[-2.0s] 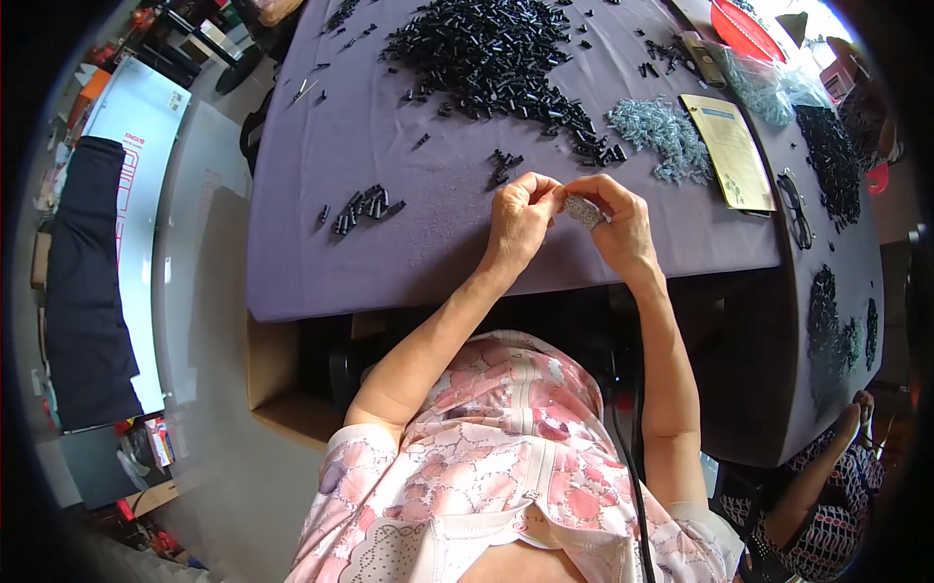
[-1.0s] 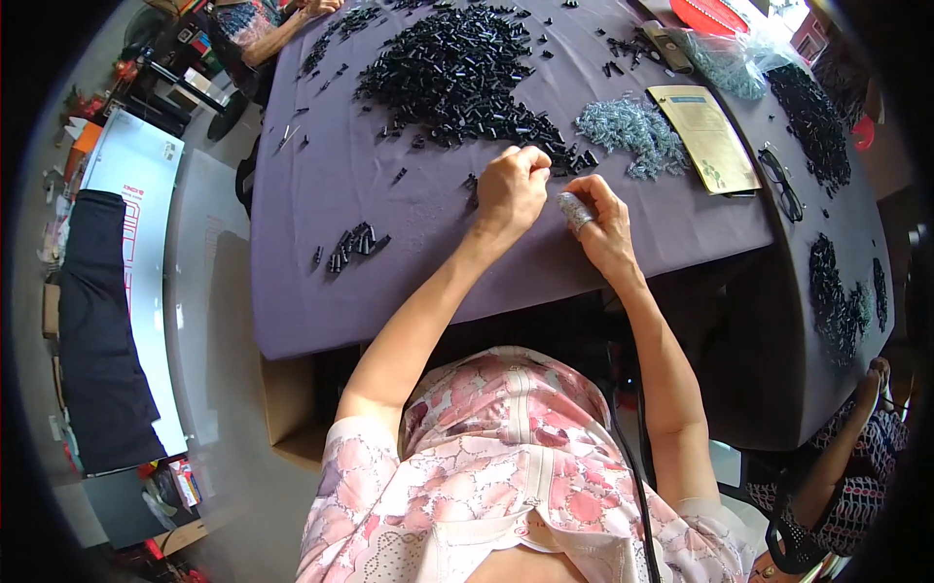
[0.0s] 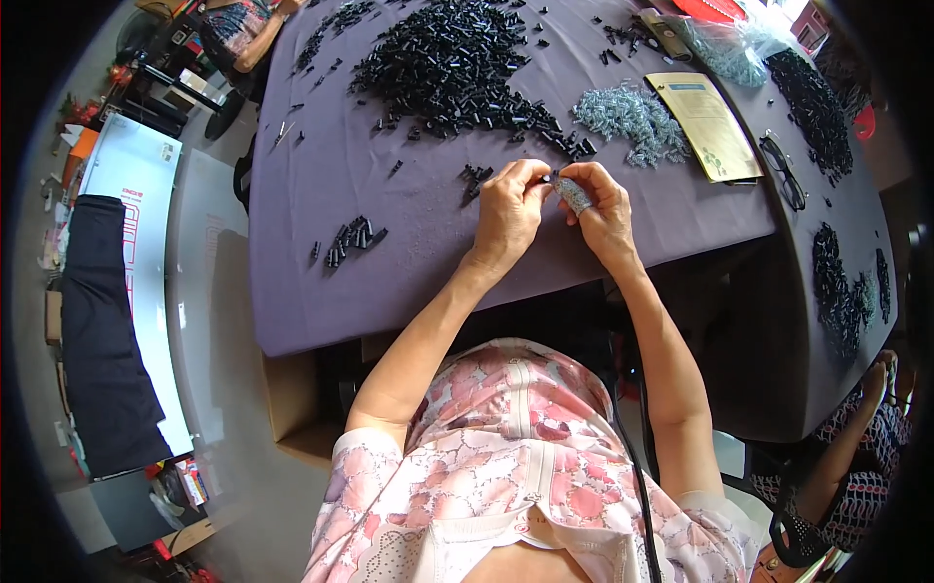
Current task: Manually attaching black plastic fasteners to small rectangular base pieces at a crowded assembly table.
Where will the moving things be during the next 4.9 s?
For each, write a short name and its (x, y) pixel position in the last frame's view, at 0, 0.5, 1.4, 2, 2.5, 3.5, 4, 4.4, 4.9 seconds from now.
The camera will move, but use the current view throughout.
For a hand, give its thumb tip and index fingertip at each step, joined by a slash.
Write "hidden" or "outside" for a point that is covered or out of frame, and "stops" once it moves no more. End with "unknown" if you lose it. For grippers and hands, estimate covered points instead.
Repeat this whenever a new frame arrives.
black plastic tube piece: (546, 179) (538, 186) (497, 221) (470, 246) (459, 232) (465, 240) (476, 245) stops
small black plastic fastener: hidden hidden hidden hidden (468, 171) (471, 236) (481, 241) (485, 237) (483, 232)
left hand: (545, 182)/(545, 168) (533, 187)/(528, 173) (505, 197)/(506, 193) (458, 231)/(458, 228) (442, 230)/(449, 225) (453, 231)/(457, 233) (469, 240)/(473, 234) (474, 243)/(475, 238) (467, 243)/(466, 234)
right hand: (569, 189)/(563, 175) (557, 205)/(550, 189) (547, 228)/(529, 205) (498, 235)/(486, 219) (495, 193)/(481, 186) (506, 239)/(473, 226) (517, 242)/(481, 231) (517, 241)/(484, 228) (506, 240)/(484, 224)

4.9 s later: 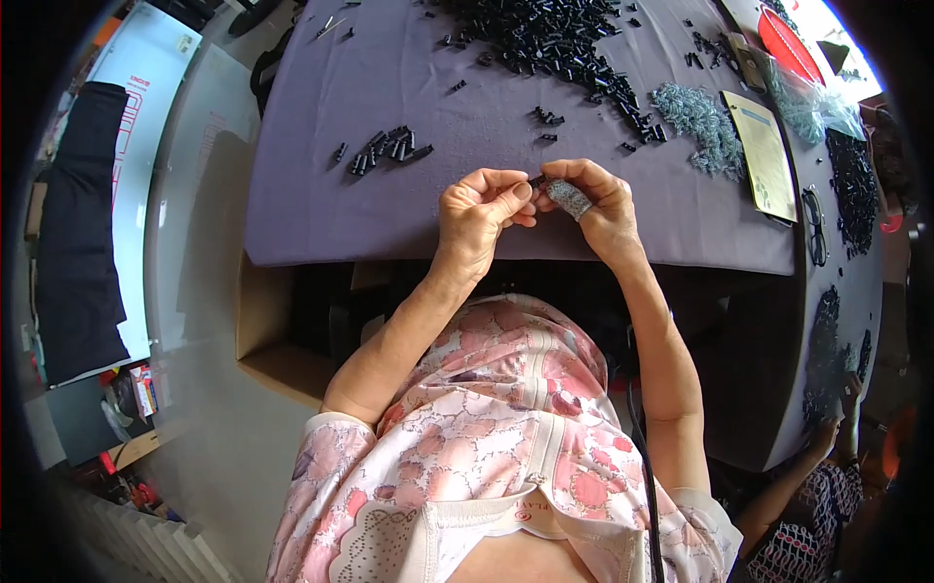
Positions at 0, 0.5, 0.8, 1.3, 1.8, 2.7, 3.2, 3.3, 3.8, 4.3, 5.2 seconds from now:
black plastic tube piece: (531, 184) (534, 189) (535, 189) (531, 185) (533, 179) (537, 189) (540, 194) (541, 197) (543, 194) (532, 205) (421, 152)
left hand: (523, 185)/(523, 176) (526, 188)/(527, 179) (523, 186)/(529, 183) (522, 182)/(525, 179) (520, 180)/(525, 175) (544, 183)/(550, 177) (532, 180)/(547, 184) (533, 184)/(549, 190) (533, 186)/(546, 191) (529, 186)/(537, 194) (421, 162)/(415, 150)
right hand: (559, 194)/(544, 171) (556, 194)/(546, 175) (560, 196)/(545, 176) (552, 192)/(539, 173) (542, 190)/(542, 166) (553, 209)/(549, 167) (540, 207)/(545, 171) (536, 208)/(544, 174) (544, 209)/(545, 177) (542, 218)/(546, 177) (699, 169)/(693, 156)

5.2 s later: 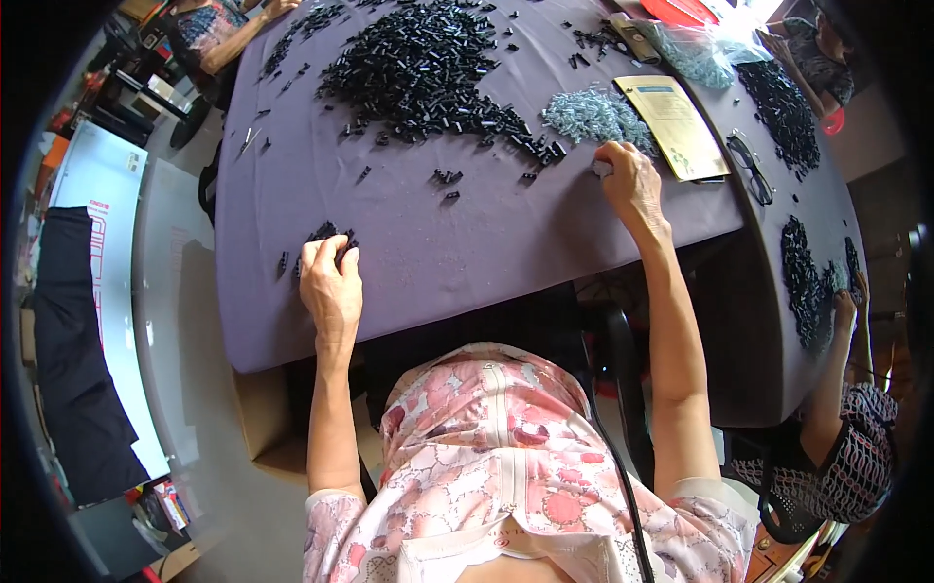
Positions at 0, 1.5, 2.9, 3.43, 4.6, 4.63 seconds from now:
black plastic tube piece: hidden hidden (510, 161) (488, 214) (500, 214) (502, 212)
left hand: (353, 251)/(345, 242) (552, 145)/(551, 135) (507, 166)/(504, 155) (490, 221)/(487, 207) (495, 223)/(490, 209) (498, 221)/(493, 208)
right hand: (611, 166)/(601, 155) (602, 172)/(589, 162) (571, 186)/(556, 182) (577, 187)/(568, 177) (529, 205)/(516, 189) (527, 205)/(515, 189)

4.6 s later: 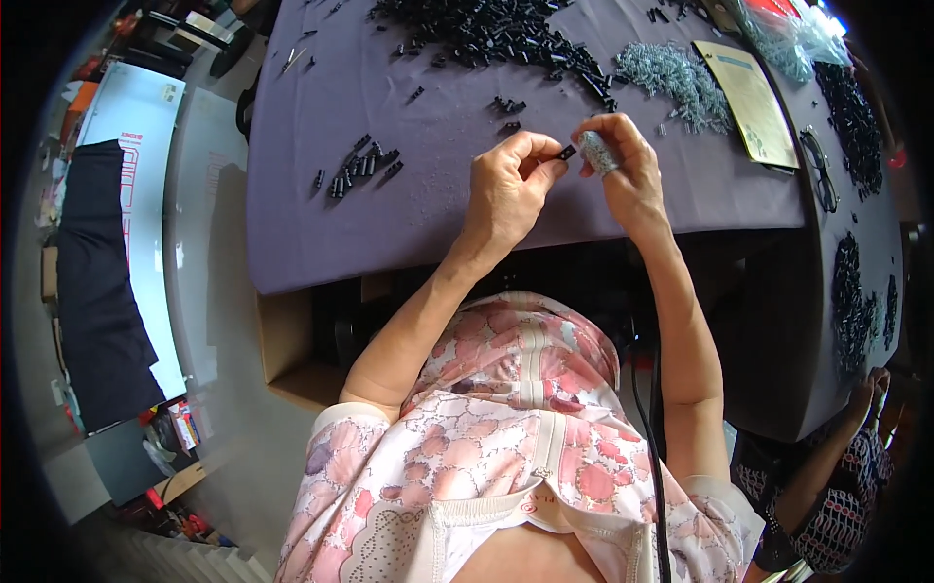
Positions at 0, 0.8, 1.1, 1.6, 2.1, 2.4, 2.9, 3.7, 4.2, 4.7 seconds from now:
black plastic tube piece: (566, 152) (551, 159) (543, 173) (531, 173) (543, 180) (552, 182) (541, 184) (522, 181) (403, 153) hidden
left hand: (560, 161)/(557, 146) (554, 169)/(548, 150) (536, 167)/(526, 142) (521, 164)/(517, 145) (533, 179)/(525, 154) (539, 179)/(532, 157) (530, 175)/(526, 160) (529, 186)/(518, 161) (405, 153)/(395, 144) (388, 145)/(382, 136)
right hand: (593, 150)/(582, 131) (560, 158)/(561, 144) (560, 178)/(540, 140) (531, 206)/(526, 160) (543, 208)/(529, 162) (550, 207)/(534, 164) (538, 210)/(527, 167) (522, 215)/(510, 174) (532, 196)/(523, 171) (574, 153)/(574, 141)

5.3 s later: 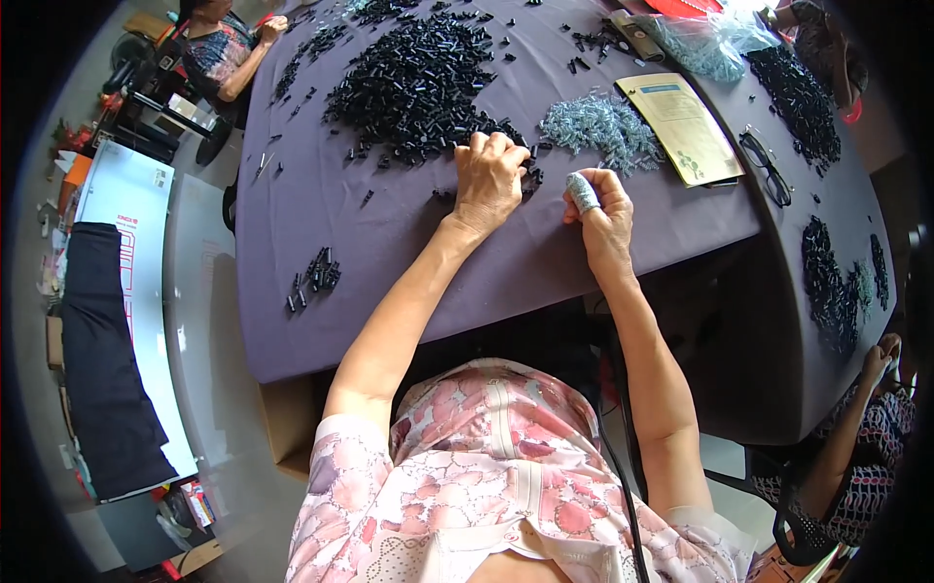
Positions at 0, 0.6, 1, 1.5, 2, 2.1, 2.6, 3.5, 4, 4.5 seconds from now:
black plastic tube piece: hidden hidden hidden (498, 230) (488, 233) (490, 234) (490, 235) (464, 245) (448, 245) (444, 240)
left hand: (519, 168)/(523, 161) (497, 165)/(496, 154) (511, 161)/(508, 154) (493, 215)/(499, 209) (474, 228)/(479, 223) (476, 231)/(481, 226) (475, 229)/(479, 227) (453, 237)/(455, 232) (434, 246)/(436, 239) (430, 244)/(435, 236)
right hand: (573, 178)/(574, 178) (574, 176)/(573, 169) (560, 188)/(560, 175) (537, 207)/(531, 193) (517, 233)/(502, 219) (520, 234)/(504, 219) (522, 227)/(512, 206) (479, 264)/(463, 237) (505, 207)/(481, 192) (494, 192)/(476, 181)

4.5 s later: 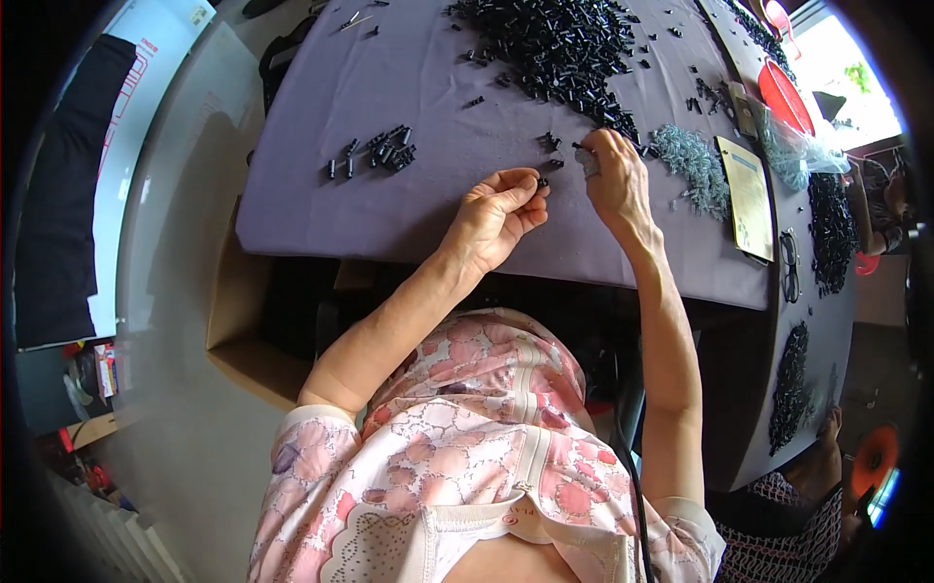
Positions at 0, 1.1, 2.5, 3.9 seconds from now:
black plastic tube piece: (541, 182) (555, 203) (560, 203) (569, 195)
small black plastic fastener: (578, 146) (563, 199) (566, 197) (568, 188)
left hand: (527, 178)/(533, 174) (546, 198)/(546, 191) (552, 206)/(556, 196) (559, 196)/(565, 189)
right hand: (594, 164)/(586, 147) (584, 219)/(574, 195) (580, 226)/(570, 192) (564, 217)/(575, 182)

